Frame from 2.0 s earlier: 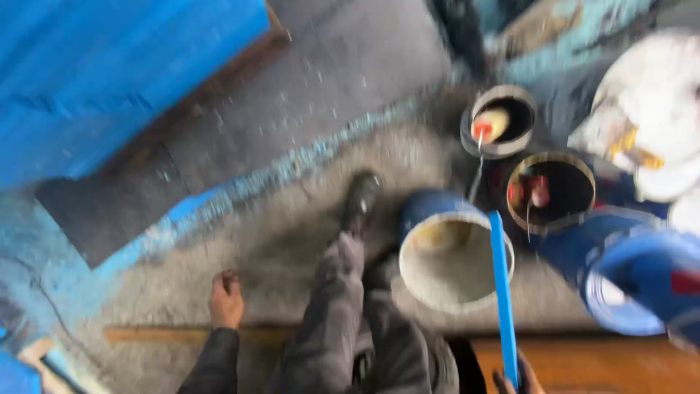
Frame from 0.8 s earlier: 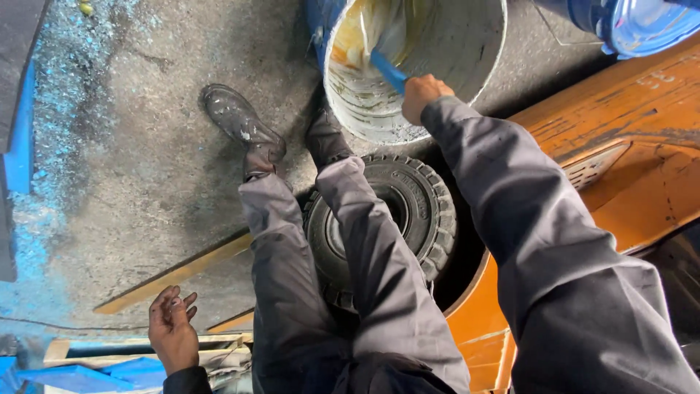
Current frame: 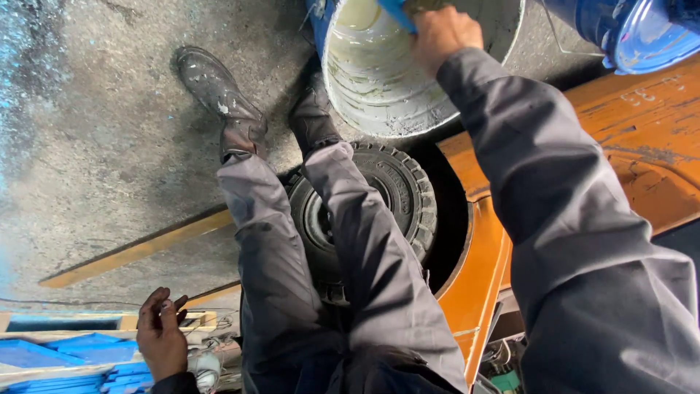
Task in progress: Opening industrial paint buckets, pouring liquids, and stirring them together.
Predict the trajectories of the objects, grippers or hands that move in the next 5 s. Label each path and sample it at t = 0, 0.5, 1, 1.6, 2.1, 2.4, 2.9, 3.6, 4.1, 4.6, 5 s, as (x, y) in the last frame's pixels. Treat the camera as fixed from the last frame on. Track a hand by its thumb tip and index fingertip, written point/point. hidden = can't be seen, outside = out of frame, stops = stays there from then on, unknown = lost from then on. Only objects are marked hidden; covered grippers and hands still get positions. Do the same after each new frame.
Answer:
blue stirring stick: (396, 13) (383, 11) (372, 26) (425, 19) (435, 29) (373, 37) (400, 9) (364, 38) (382, 13) (389, 9) (368, 37)
left hand: (167, 299)/(164, 287) (180, 302)/(177, 291) (187, 307)/(181, 295) (183, 307)/(179, 294) (170, 305)/(165, 291) (137, 279)/(134, 263) (39, 250)/(38, 229) (13, 215)/(11, 194) (8, 194)/(29, 184) (43, 203)/(46, 186) (40, 211)/(44, 194)
right hand: (415, 43)/(425, 34) (412, 38)/(412, 26) (401, 61)/(398, 33) (420, 61)/(425, 26) (424, 62)/(430, 32) (391, 85)/(394, 62) (396, 56)/(406, 32) (381, 82)/(388, 55) (388, 58)/(390, 31) (394, 48)/(399, 21) (378, 60)/(384, 44)

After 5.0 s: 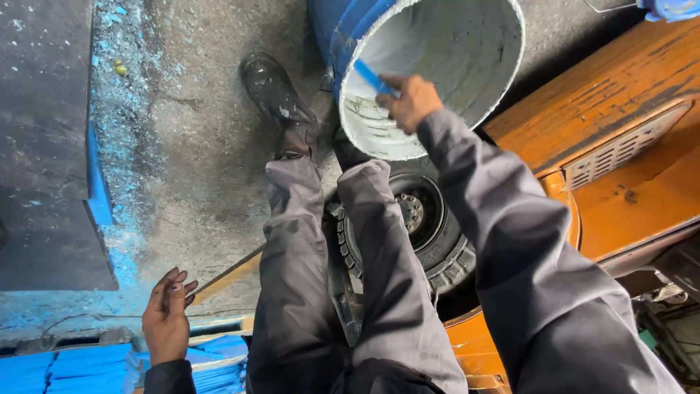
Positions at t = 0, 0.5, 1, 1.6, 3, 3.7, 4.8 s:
blue stirring stick: (374, 79) (395, 57) (408, 27) (429, 45) (401, 95) hidden (446, 37)
left hand: (179, 284)/(178, 270) (185, 281)/(187, 268) (183, 278)/(185, 264) (176, 282)/(176, 268) (241, 297)/(238, 284) (248, 305)/(244, 292) (242, 290)/(249, 280)
right hand: (387, 98)/(391, 78) (398, 85)/(400, 59) (413, 71)/(413, 41) (430, 86)/(434, 62) (421, 119)/(418, 94) unknown

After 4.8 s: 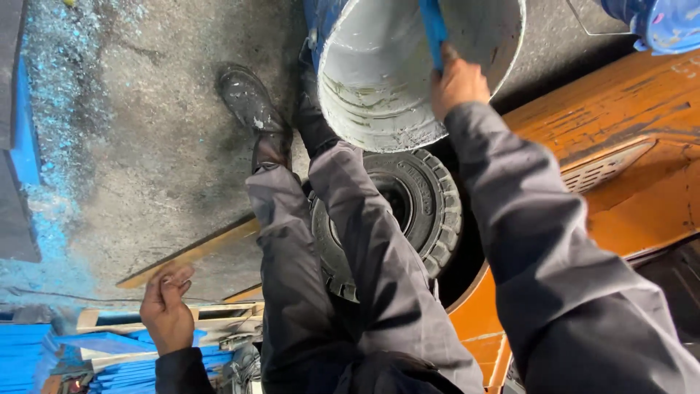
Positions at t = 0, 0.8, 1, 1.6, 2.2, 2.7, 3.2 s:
blue stirring stick: (434, 30) (432, 21) (432, 52) (370, 74) (414, 38) (422, 13) (427, 10)
paint roller with pale yellow sleeve: hidden hidden outside outside outside (251, 11) (249, 63)
left hand: (171, 278)/(182, 267) (232, 0)/outside outside outside (272, 2)/outside (299, 68)/(301, 56) (304, 103)/(309, 98)
right hand: (430, 73)/(438, 44) (424, 69)/(431, 39) (422, 93)/(434, 67) (383, 110)/(392, 89) (417, 80)/(424, 52) (417, 65)/(421, 35) (424, 60)/(428, 27)

